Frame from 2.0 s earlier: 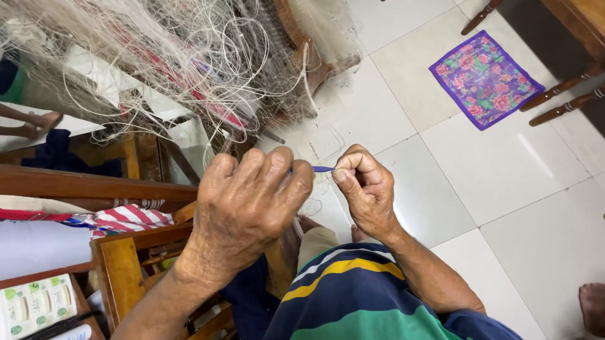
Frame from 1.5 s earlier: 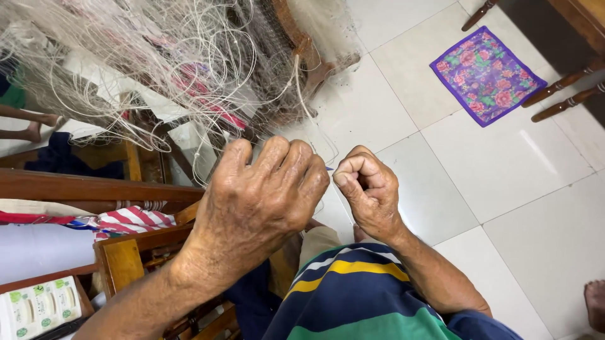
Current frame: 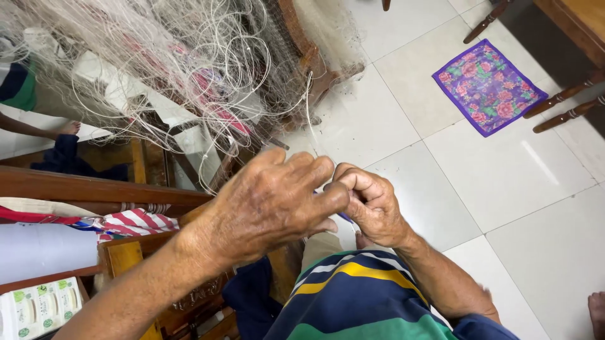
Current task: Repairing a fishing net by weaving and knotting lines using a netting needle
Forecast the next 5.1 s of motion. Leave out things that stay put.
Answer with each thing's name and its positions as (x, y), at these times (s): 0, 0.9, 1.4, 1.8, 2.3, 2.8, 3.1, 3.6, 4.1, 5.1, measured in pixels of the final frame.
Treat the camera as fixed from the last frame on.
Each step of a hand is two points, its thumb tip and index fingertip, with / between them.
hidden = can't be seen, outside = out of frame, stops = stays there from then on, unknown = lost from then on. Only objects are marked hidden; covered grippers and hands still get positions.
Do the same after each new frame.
blue plastic netting needle: (326, 203) (335, 246) (349, 275) (332, 272) (311, 268) (297, 235) (300, 227) (323, 256) (332, 257) (296, 315)
thin clear fishing net line: (335, 184) (315, 216) (309, 207) (315, 197) (310, 203) (318, 203) (315, 203) (310, 211) (316, 208) (300, 221)
left hand: (336, 203)/(336, 184) (335, 249)/(355, 261) (379, 325)/(388, 309) (352, 311)/(354, 315) (312, 272)/(319, 262) (293, 232)/(298, 228) (300, 232)/(306, 229) (324, 256)/(310, 255) (340, 246)/(337, 248) (289, 315)/(303, 306)
right hand: (342, 200)/(338, 203) (326, 223)/(329, 229) (314, 205)/(320, 210) (323, 195)/(326, 200) (319, 200)/(323, 207) (316, 202)/(320, 207) (316, 202)/(319, 206) (317, 206)/(319, 211) (320, 205)/(323, 210) (306, 215)/(310, 222)

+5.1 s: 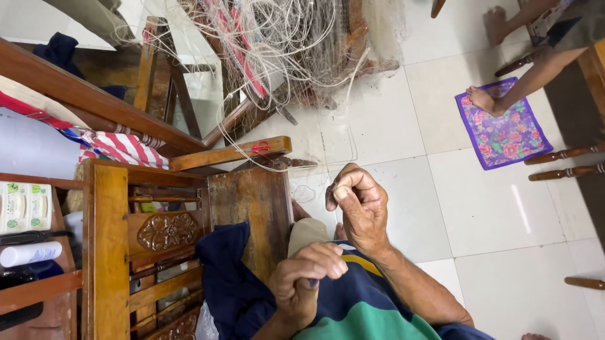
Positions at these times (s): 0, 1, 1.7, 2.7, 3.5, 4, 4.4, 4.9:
blue plastic netting needle: (313, 280) (330, 264) (314, 243) (314, 241) (304, 187) (304, 182) (289, 184) (285, 180)
left hand: (307, 279)/(320, 274) (329, 265)/(334, 264) (313, 244)/(319, 242) (312, 241)/(318, 242) (317, 186)/(321, 180) (320, 180)/(324, 177) (295, 181)/(302, 181) (294, 178)/(300, 174)
right hand: (340, 187)/(339, 195) (334, 184)/(335, 189) (334, 185)/(333, 188) (329, 183)/(329, 188) (338, 187)/(338, 190) (339, 186)/(339, 190) (340, 180)/(339, 184) (336, 182)/(337, 185)

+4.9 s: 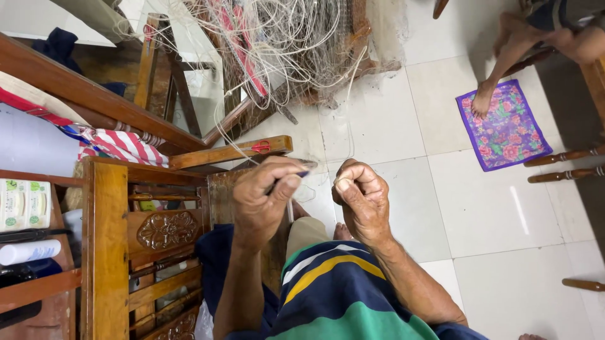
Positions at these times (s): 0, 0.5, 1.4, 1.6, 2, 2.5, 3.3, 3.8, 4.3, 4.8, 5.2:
blue plastic netting needle: (288, 179) (297, 204) (307, 235) (305, 230) (315, 239) (310, 229) (265, 209) (260, 226) (313, 198) (307, 187) (297, 190)
left hand: (297, 177)/(304, 174) (290, 243)/(299, 242) (306, 235)/(313, 233) (305, 231)/(310, 230) (316, 238)/(321, 239) (308, 230)/(316, 230) (263, 212)/(270, 204) (253, 220)/(259, 214) (325, 197)/(333, 197) (310, 185)/(317, 187) (292, 176)/(304, 181)

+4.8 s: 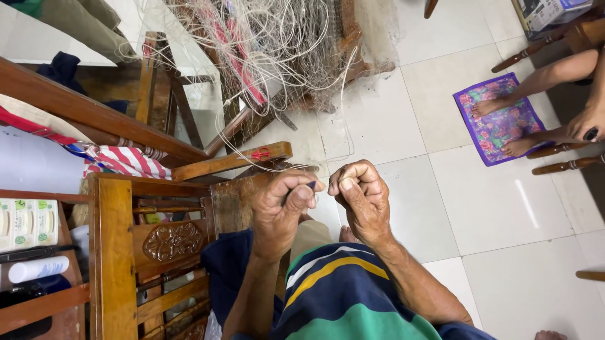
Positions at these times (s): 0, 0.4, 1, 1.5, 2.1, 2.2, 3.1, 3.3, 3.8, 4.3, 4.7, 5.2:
blue plastic netting needle: (304, 189) (295, 193) (289, 195) (292, 192) (333, 193) (349, 189) (316, 152) (313, 171) (325, 194) (347, 210) (370, 243) (390, 307)
thin clear fishing net line: (339, 181) (338, 184) (339, 189) (339, 190) (352, 187) (354, 188) (359, 193) (357, 197) (364, 206) (357, 199) (351, 201) (348, 191)
left hand: (307, 187)/(314, 188) (289, 180)/(301, 184) (282, 181)/(296, 185) (286, 181)/(299, 182) (320, 199)/(324, 190) (328, 186)/(332, 184) (348, 171)/(337, 186) (344, 177)/(334, 193) (354, 204)/(346, 212) (372, 231)/(371, 215) (392, 269)/(393, 266) (397, 296)/(393, 297)
right hand: (344, 179)/(344, 183) (342, 182)/(342, 188) (344, 188)/(344, 194) (343, 189)/(342, 195) (356, 184)/(354, 188) (358, 185)/(357, 190) (361, 190)/(361, 194) (360, 197)/(358, 202) (365, 206)/(363, 211) (353, 210)/(348, 212) (356, 202)/(352, 207) (351, 189)/(351, 195)

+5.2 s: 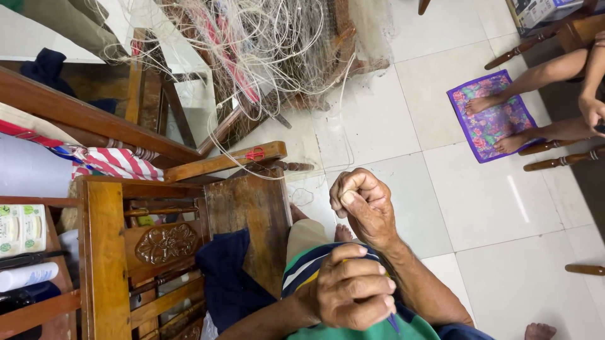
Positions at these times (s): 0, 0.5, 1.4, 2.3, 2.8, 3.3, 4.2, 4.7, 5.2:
blue plastic netting needle: (386, 314) (355, 263) (345, 256) (308, 261) (300, 246) (301, 242) (311, 213) (322, 180) (319, 182)
thin clear fishing net line: (342, 195) (339, 190) (330, 182) (308, 178) (316, 175) (320, 174) (333, 181) (341, 183) (342, 183)
left hand: (392, 302)/(389, 303) (358, 258)/(355, 254) (348, 253)/(345, 251) (317, 254)/(318, 251) (306, 244)/(307, 244) (306, 241)/(307, 241) (321, 201)/(318, 200) (336, 171)/(332, 169) (330, 174)/(327, 171)
right hand: (345, 194)/(345, 199) (345, 189)/(339, 194) (333, 181)/(331, 184) (302, 179)/(302, 179) (312, 175)/(310, 176) (320, 173)/(318, 177) (338, 180)/(337, 185) (342, 184)/(342, 189) (345, 184)/(345, 189)

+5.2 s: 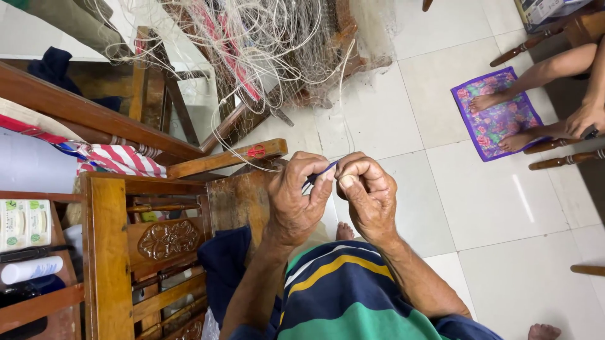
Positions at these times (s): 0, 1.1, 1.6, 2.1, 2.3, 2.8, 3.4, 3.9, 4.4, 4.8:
blue plastic netting needle: (317, 176) (212, 184) (315, 155) (349, 193) (362, 207) (347, 196) (382, 309) (363, 275) (350, 252) (356, 245)
thin clear fishing net line: (339, 177) (362, 171) (373, 180) (370, 187) (371, 185) (353, 192) (342, 184) (335, 181) (332, 176) (330, 178)
left hand: (328, 168)/(325, 165) (220, 196)/(222, 176) (364, 165)/(356, 169) (356, 164)/(361, 174) (352, 192)/(378, 176) (369, 213)/(376, 212) (394, 289)/(390, 292) (357, 271)/(366, 266) (346, 253)/(359, 247) (352, 246)/(362, 244)
right hand: (343, 178)/(343, 184) (367, 173)/(365, 178) (374, 180)/(371, 186) (372, 188)/(370, 192) (369, 195)/(365, 197) (359, 191)/(354, 199) (346, 182)/(344, 188) (339, 180)/(336, 184) (335, 176)/(334, 178) (333, 176)/(333, 179)

